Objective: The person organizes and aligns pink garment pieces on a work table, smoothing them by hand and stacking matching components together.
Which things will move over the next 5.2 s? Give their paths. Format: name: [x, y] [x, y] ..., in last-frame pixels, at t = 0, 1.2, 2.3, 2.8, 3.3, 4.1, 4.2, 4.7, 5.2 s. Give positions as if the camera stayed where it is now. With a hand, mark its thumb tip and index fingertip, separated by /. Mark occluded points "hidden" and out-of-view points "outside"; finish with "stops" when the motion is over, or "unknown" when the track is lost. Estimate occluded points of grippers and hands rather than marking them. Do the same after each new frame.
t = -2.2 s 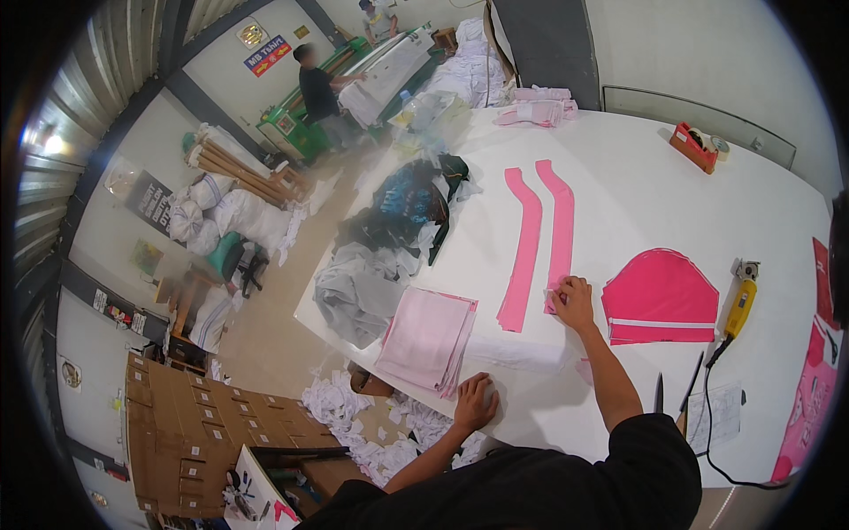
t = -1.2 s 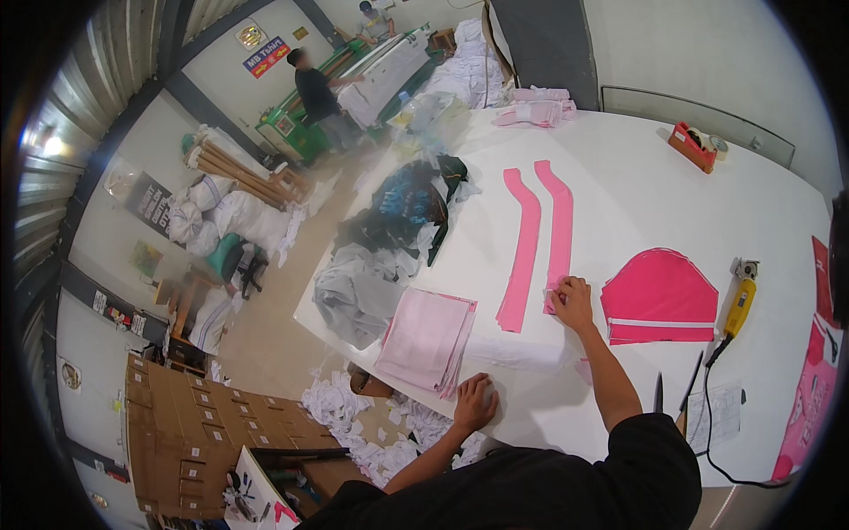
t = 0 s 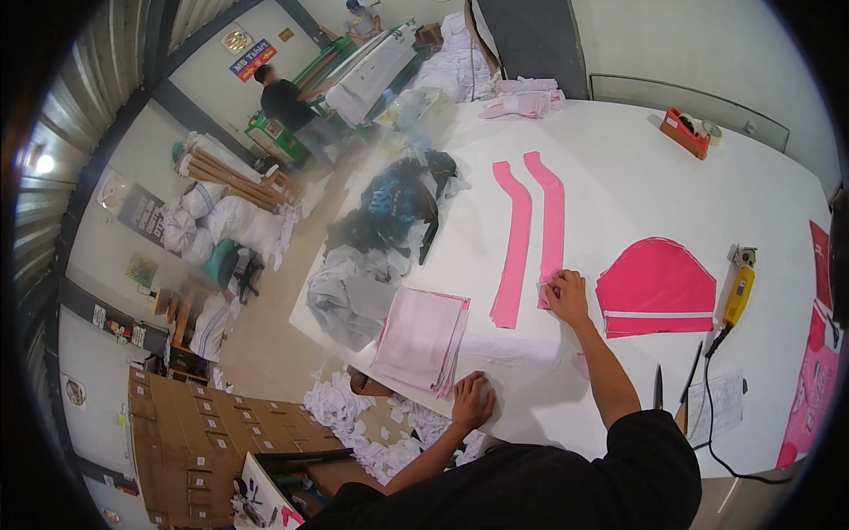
left hand: [493, 393]/[486, 379] [493, 393]/[486, 378] [495, 388]/[488, 375] [498, 385]/[490, 372] [489, 386]/[484, 375] [490, 388]/[485, 375] [490, 389]/[485, 376] [498, 397]/[492, 382] [498, 403]/[501, 390]
right hand: [547, 289]/[552, 289] [547, 288]/[552, 288] [565, 399]/[569, 398] outside unknown

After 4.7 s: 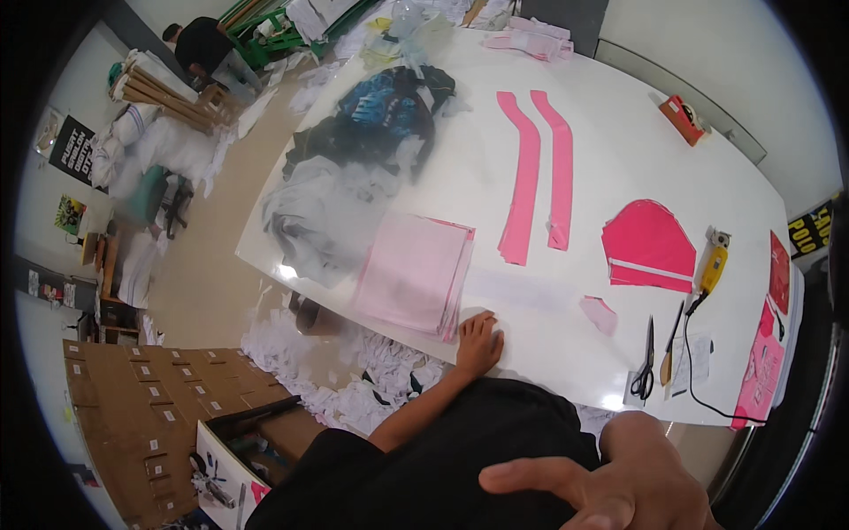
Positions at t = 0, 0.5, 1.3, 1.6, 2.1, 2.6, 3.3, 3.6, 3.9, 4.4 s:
left hand: [499, 338]/[494, 322] [498, 345]/[502, 331] [504, 352]/[506, 346] [503, 350]/[504, 346] [500, 345]/[504, 342] [500, 344]/[504, 341] [501, 342]/[497, 339] [497, 343]/[473, 339] stops
right hand: outside outside outside outside [514, 352]/[522, 347] [558, 337]/[559, 327] [557, 353]/[572, 338] stops

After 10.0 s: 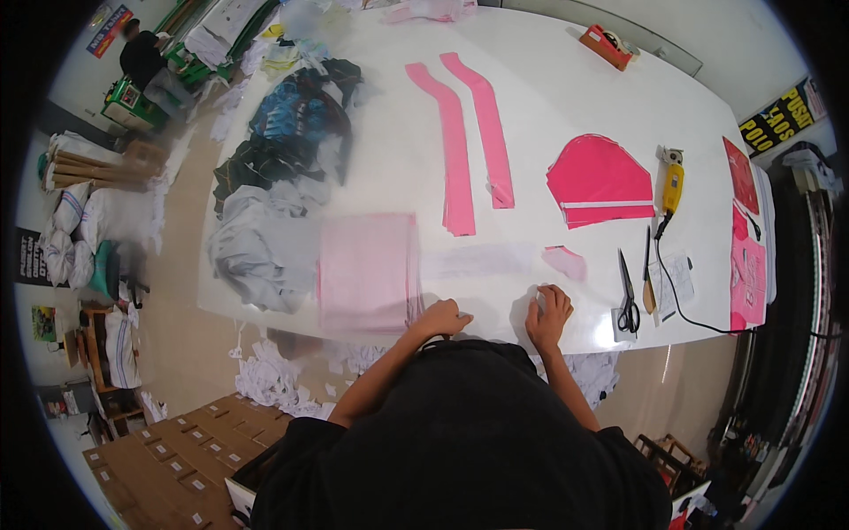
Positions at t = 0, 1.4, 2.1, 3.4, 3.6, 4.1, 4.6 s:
long curved pink fabric strip stack: [490, 127] [490, 129] [487, 125] [492, 146] stops
left hand: [473, 317]/[449, 330] [464, 306]/[441, 328] [472, 292]/[454, 313] [496, 278]/[488, 277] [487, 283]/[480, 285] [474, 299]/[471, 299] [474, 299]/[470, 298]
right hand: [535, 303]/[540, 289] [502, 213]/[506, 207] [493, 197]/[499, 197] [576, 238]/[576, 237] [570, 216]/[574, 212] [571, 205]/[570, 205] [566, 211]/[567, 210]

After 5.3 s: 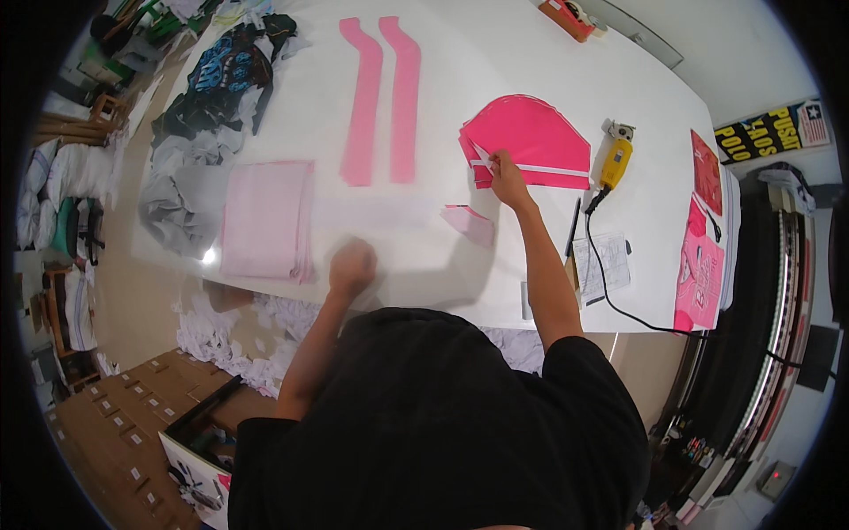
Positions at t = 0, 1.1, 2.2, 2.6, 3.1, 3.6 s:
right hand: [497, 165]/[494, 164] [493, 165]/[494, 166] [491, 166]/[493, 166] [497, 172]/[489, 170] [473, 173]/[479, 172] [487, 169]/[486, 164]

